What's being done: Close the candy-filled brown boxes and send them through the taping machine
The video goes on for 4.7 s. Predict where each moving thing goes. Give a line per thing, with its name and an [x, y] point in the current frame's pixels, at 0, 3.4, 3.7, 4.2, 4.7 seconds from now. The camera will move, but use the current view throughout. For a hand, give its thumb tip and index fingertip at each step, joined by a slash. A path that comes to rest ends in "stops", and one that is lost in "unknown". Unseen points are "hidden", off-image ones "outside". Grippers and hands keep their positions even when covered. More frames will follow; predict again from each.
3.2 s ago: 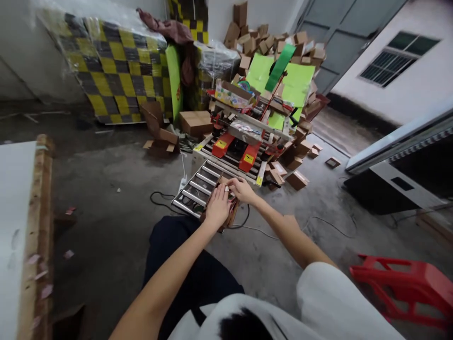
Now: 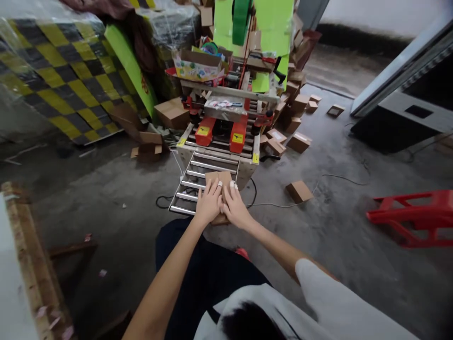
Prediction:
right hand: [221, 204]/[225, 183] [219, 171]/[218, 173] [221, 173]/[219, 165] [219, 173]/[215, 174] [213, 166]/[212, 165]

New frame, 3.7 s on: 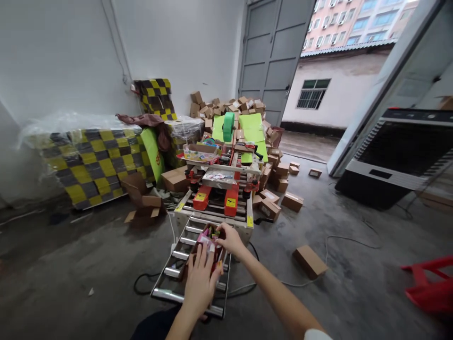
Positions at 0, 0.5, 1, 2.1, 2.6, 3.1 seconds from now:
candy-filled brown cardboard box: [207, 257] [203, 262] [204, 265] [207, 250] [214, 209] [216, 195]
left hand: [214, 265]/[212, 245] [213, 261]/[216, 250] [213, 259]/[209, 243] [205, 247]/[201, 236] [189, 253]/[190, 255] [154, 332]/[155, 328]
right hand: [217, 241]/[214, 232] [215, 241]/[211, 242] [209, 233]/[208, 231] [207, 249]/[210, 231] [206, 224]/[207, 209] [174, 318]/[172, 292]

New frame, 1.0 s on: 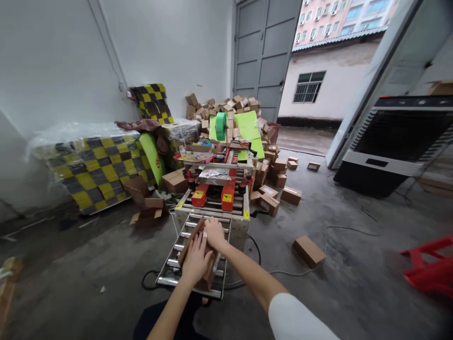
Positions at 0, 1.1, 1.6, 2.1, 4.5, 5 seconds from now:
candy-filled brown cardboard box: [201, 253] [203, 240] [210, 204] [211, 192] hidden hidden
left hand: [209, 248]/[205, 234] [202, 239]/[198, 230] [187, 244]/[189, 247] [158, 311]/[159, 310] unknown
right hand: [205, 226]/[204, 225] [204, 239]/[206, 224] [203, 219]/[204, 205] [177, 302]/[174, 280] unknown

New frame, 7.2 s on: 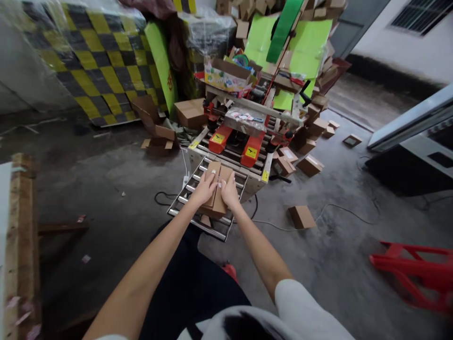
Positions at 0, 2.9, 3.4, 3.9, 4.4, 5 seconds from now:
candy-filled brown cardboard box: hidden hidden outside [209, 202] [212, 201] [212, 204]

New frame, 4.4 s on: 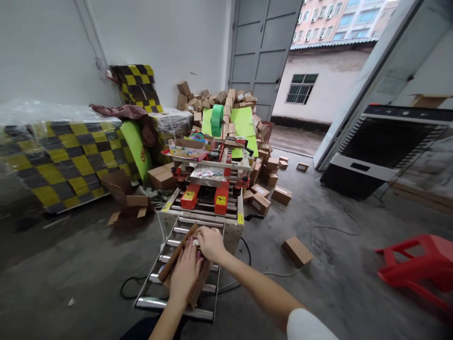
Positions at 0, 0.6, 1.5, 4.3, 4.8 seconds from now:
candy-filled brown cardboard box: [189, 264] [189, 268] [194, 257] hidden hidden
left hand: [198, 257]/[196, 241] [193, 253]/[198, 247] [189, 252]/[194, 256] unknown
right hand: [197, 236]/[195, 234] [189, 235]/[190, 232] [200, 235]/[210, 224] unknown

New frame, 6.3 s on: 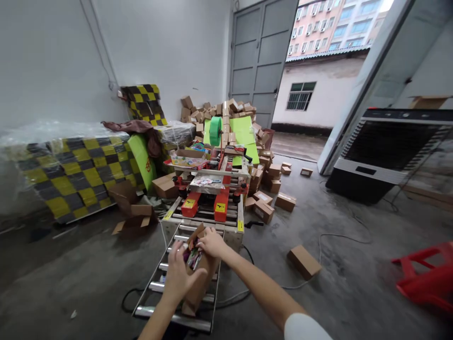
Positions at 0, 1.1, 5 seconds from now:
left hand: [200, 262]/[188, 245] [196, 246]/[197, 236] unknown
right hand: [196, 244]/[198, 245] [202, 236]/[199, 229] [177, 246]/[179, 233]

